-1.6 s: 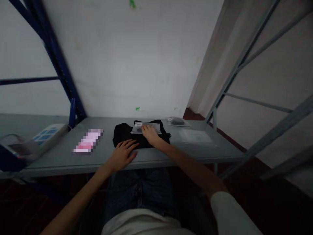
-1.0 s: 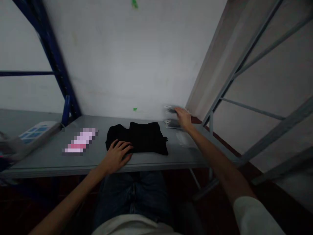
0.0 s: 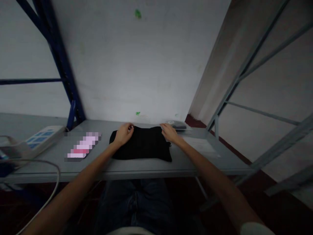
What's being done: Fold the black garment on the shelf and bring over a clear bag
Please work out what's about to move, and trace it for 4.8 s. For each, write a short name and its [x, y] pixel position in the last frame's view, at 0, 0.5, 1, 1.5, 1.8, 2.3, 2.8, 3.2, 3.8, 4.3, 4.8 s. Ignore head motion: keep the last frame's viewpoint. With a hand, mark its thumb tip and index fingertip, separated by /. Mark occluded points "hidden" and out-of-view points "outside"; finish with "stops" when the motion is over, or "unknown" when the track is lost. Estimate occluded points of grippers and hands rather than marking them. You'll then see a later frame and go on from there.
left hand: [133, 129]/[134, 127] [136, 130]/[136, 127] [135, 135]/[137, 129] [124, 133]/[124, 129] [121, 130]/[120, 130] [112, 149]/[119, 144] [114, 155]/[115, 155] [114, 150]/[115, 149] [119, 138]/[118, 133] [118, 137]/[116, 133] [133, 126]/[129, 121]
right hand: [164, 130]/[160, 124] [159, 132]/[157, 128] [165, 138]/[161, 138] [166, 145]/[162, 144] [161, 150]/[158, 149] [169, 161]/[166, 157] [170, 159]/[166, 158] [172, 156]/[168, 156] [166, 138]/[164, 137] [130, 144]/[133, 133] [122, 152]/[134, 135]

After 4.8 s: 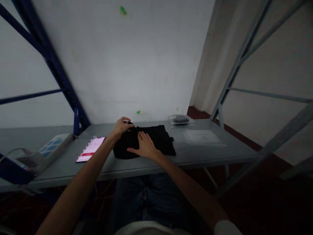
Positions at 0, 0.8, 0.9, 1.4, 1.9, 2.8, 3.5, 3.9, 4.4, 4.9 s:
black garment: [144, 141] [143, 142] [142, 141] [146, 141] [150, 141] [144, 142] [140, 148] stops
empty clear plastic bag: [202, 137] [202, 137] [202, 137] [202, 137] [202, 137] [202, 137] [202, 137] [203, 139] [200, 137] [152, 139]
left hand: [134, 125]/[130, 120] [139, 146]/[136, 138] [137, 144]/[137, 138] [151, 135]/[158, 130] [154, 143]/[153, 136] [142, 147]/[143, 142] [141, 147]/[142, 142] [141, 147]/[142, 142] [142, 148]/[142, 142] [145, 150]/[146, 142]
right hand: [127, 151]/[136, 133] [147, 145]/[149, 136] [146, 146]/[149, 137] [166, 134]/[167, 129] [165, 134]/[164, 136] [153, 133]/[151, 128] [181, 136]/[179, 130] [192, 142]/[192, 136] [191, 138]/[191, 138] [141, 152]/[138, 152]

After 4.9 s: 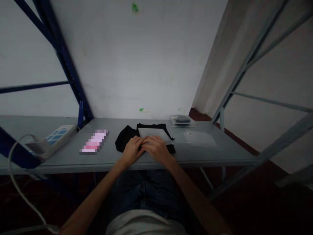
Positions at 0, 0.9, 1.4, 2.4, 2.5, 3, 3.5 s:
empty clear plastic bag: [155, 135] [143, 133] [142, 133] [150, 132] [149, 132] [147, 130] [146, 129]
left hand: [146, 146]/[148, 138] [144, 142]/[146, 139] [146, 143]/[147, 140] [143, 141]/[143, 142] [143, 141]/[143, 142] [138, 144]/[143, 139] [139, 141]/[141, 132]
right hand: [143, 147]/[140, 147] [150, 140]/[146, 137] [149, 141]/[147, 141] [164, 133]/[161, 133] [163, 134]/[159, 133] [150, 139]/[149, 138] [149, 139]/[148, 131]

